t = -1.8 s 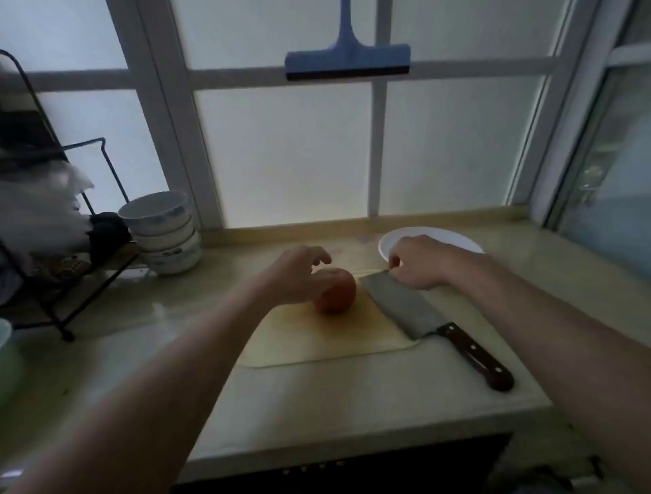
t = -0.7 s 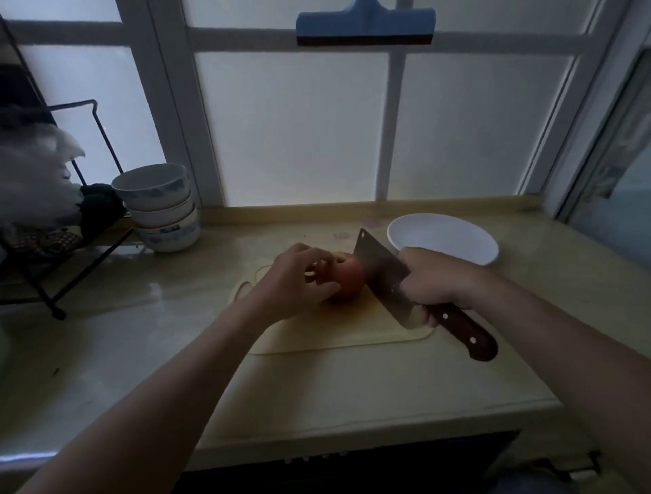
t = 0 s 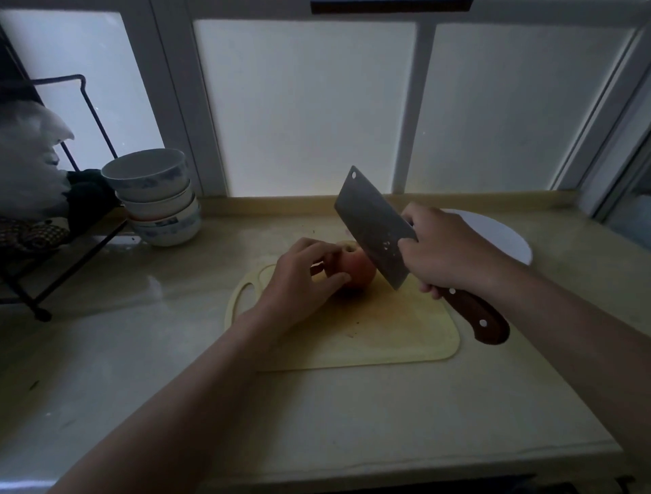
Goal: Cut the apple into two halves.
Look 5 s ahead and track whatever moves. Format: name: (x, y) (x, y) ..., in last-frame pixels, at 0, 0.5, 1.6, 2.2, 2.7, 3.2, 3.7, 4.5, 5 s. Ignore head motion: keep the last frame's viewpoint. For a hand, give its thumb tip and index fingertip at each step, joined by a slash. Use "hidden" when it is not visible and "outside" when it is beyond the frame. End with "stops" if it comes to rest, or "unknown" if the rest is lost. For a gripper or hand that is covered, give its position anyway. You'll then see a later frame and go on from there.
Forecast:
cleaver with wooden handle: (397, 251) (401, 260) (409, 269) (411, 281) (407, 284) (398, 272) (400, 287) (407, 265) (407, 281)
left hand: (343, 277)/(340, 246) (344, 275)/(340, 243) (345, 271)/(340, 240) (348, 275)/(346, 242) (347, 278)/(344, 244) (351, 278)/(345, 243) (351, 284)/(347, 248) (357, 277)/(344, 241) (361, 284)/(346, 246)
right hand: (408, 239)/(398, 231) (409, 249)/(402, 241) (409, 255)/(369, 194) (412, 268)/(376, 204) (406, 281)/(369, 212) (394, 261)/(361, 203) (406, 289)/(402, 279) (406, 252)/(413, 262) (403, 272)/(416, 286)

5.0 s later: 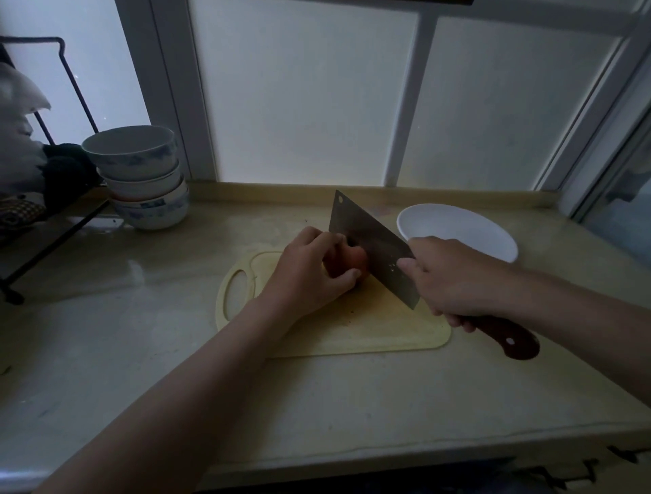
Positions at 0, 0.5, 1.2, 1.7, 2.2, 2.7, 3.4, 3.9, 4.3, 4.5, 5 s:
cleaver with wooden handle: (404, 270) (405, 261) (389, 243) (396, 251) (385, 266) (385, 268) (372, 260) (365, 269) (373, 278) (387, 285) (374, 280)
whole red apple: (348, 262) (347, 260) (342, 252) (343, 258) (338, 255) (338, 254) (337, 254) (344, 264) hidden hidden hidden
red apple half: hidden hidden hidden hidden hidden hidden hidden hidden (339, 263) (338, 263) (316, 269)
left hand: (356, 273)/(341, 235) (357, 268)/(344, 229) (349, 260)/(332, 224) (348, 268)/(341, 228) (343, 263)/(333, 227) (342, 261)/(332, 226) (343, 264)/(330, 226) (345, 286)/(339, 245) (343, 280)/(336, 239) (342, 279)/(337, 238) (322, 286)/(310, 250)
right hand: (400, 261)/(414, 275) (397, 247)/(417, 269) (378, 230)/(398, 246) (387, 238)/(407, 256) (381, 260)/(387, 268) (381, 264)/(381, 267) (365, 250)/(379, 262) (366, 266)/(364, 269) (375, 276)/(371, 275) (387, 277)/(380, 276) (381, 277)/(373, 277)

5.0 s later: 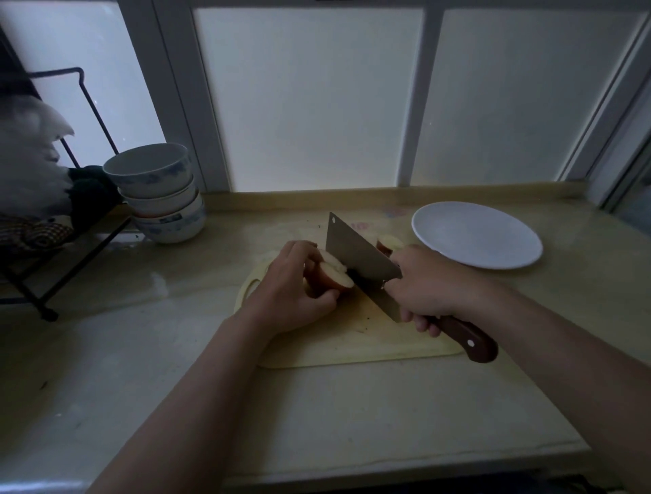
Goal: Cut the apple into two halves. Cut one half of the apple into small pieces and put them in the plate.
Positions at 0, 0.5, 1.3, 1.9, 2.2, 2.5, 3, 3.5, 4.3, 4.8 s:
cleaver with wooden handle: (390, 285) (375, 281) (360, 286) (379, 285) (392, 303) (407, 316) (452, 286) (465, 289) (422, 272) (449, 290)
red apple half: (330, 276) (306, 266) (280, 261) stops
red apple half: (390, 247) (390, 247) (390, 247) (390, 247) (390, 247) (390, 247) (390, 247) (398, 256) (370, 272) (378, 273)
left hand: (337, 293)/(323, 257) (318, 286)/(294, 239) (294, 277)/(266, 226) (297, 278)/(269, 224) (298, 274)/(263, 224) (300, 245)/(274, 210) (372, 265)/(356, 224) (390, 273)/(375, 240) (354, 287)/(331, 244) (374, 286)/(348, 247)
right hand: (396, 282)/(388, 282) (386, 281)/(372, 282) (367, 282)/(353, 268) (387, 284)/(375, 269) (403, 302)/(387, 284) (417, 311)/(402, 289) (461, 287)/(450, 290) (471, 293)/(461, 294) (437, 308)/(438, 287) (461, 290)/(450, 295)

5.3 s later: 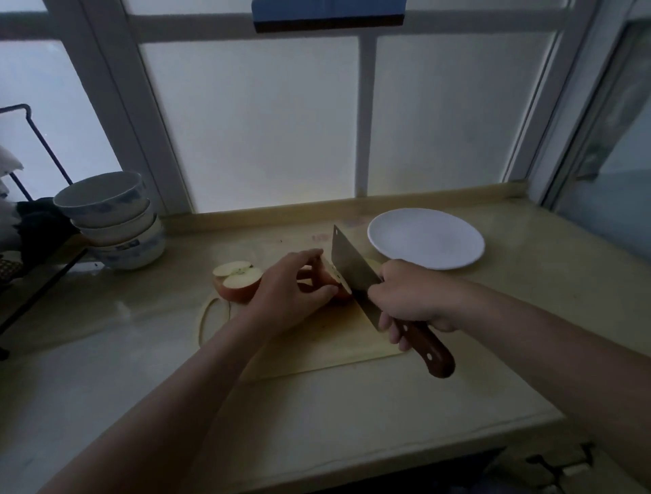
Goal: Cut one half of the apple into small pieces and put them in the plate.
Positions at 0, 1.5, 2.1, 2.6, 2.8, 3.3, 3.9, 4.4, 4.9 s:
cleaver with wooden handle: (375, 298) (365, 290) (366, 293) (354, 292) (363, 300) (362, 284) (363, 301) (369, 280) (390, 290)
red apple half: (329, 277) (323, 272) (323, 273) (320, 275) (316, 276) (313, 280) (312, 279) (307, 283) (304, 282)
left hand: (333, 287)/(320, 244) (333, 287)/(317, 247) (335, 288)/(319, 248) (334, 289)/(317, 250) (329, 289)/(310, 252) (322, 292)/(303, 252) (325, 293)/(302, 254) (315, 276)/(297, 250) (312, 298)/(294, 250)
right hand: (381, 296)/(377, 305) (367, 283)/(337, 230) (366, 286)/(337, 234) (358, 292)/(332, 237) (365, 295)/(342, 242) (364, 278)/(342, 222) (362, 289)/(338, 233) (370, 273)/(352, 214) (398, 282)/(377, 225)

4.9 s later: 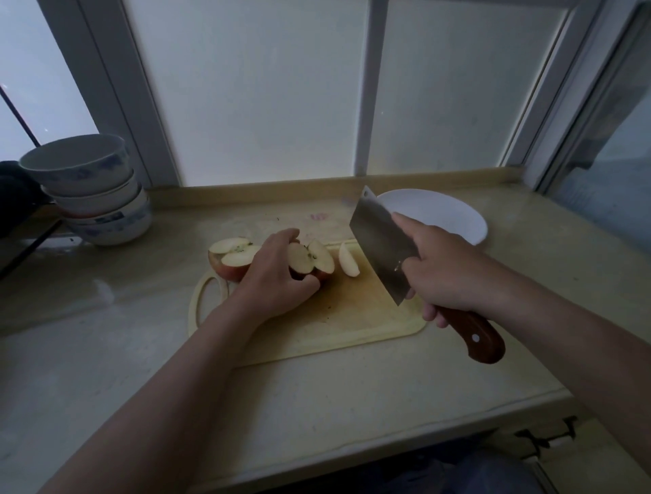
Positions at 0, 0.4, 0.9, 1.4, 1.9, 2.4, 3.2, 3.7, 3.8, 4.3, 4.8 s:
cleaver with wooden handle: (403, 270) (407, 280) (447, 280) (483, 244) (491, 232) (487, 223) (443, 239) (447, 241) (448, 238) (448, 239) (454, 243)
red apple half: (310, 261) (324, 259) stops
pale apple wedge: (348, 261) (348, 261) (349, 258) (408, 223) (421, 220) stops
left hand: (317, 278)/(297, 227) (349, 270)/(337, 218) (363, 272)/(354, 236) (422, 241)/(403, 198) (436, 233)/(413, 206) (393, 195)/(392, 180) (441, 224)/(437, 222) (437, 222)/(430, 235) (430, 218)/(425, 232) (411, 220)/(414, 222) (415, 215)/(409, 221)
right hand: (412, 262)/(390, 202) (414, 271)/(392, 211) (457, 271)/(441, 211) (497, 239)/(485, 193) (500, 230)/(489, 192) (498, 230)/(481, 187) (460, 252)/(457, 249) (467, 255)/(460, 254) (469, 255)/(463, 253) (471, 257)/(466, 250) (483, 272)/(480, 265)

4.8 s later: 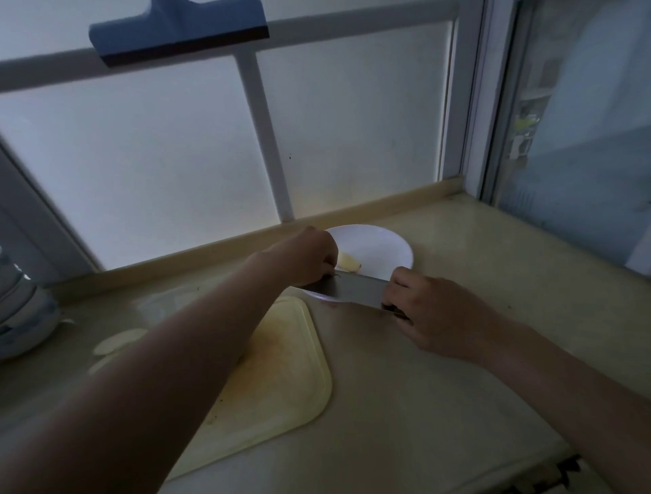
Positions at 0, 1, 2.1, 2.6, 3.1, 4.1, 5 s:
cleaver with wooden handle: (366, 291) (372, 298) (363, 292) (278, 337) (260, 354) (262, 356) (254, 318)
red apple half: (201, 348) (201, 348) (201, 348) (201, 348) (201, 360) (211, 339) (218, 340)
thin apple sliver: (331, 272) (342, 271) hidden hidden (316, 286) (316, 286) hidden
left hand: (328, 262)/(325, 270) (335, 262)/(332, 262) (273, 195)/(281, 195) (202, 333)/(191, 293) (215, 354)/(199, 309) (225, 346)/(211, 290) (228, 342)/(224, 304)
right hand: (402, 319)/(397, 312) (416, 325)/(410, 319) (396, 316)/(389, 306) (284, 342)/(285, 345) (269, 366)/(269, 359) (270, 357)/(252, 347) (256, 319)/(243, 289)

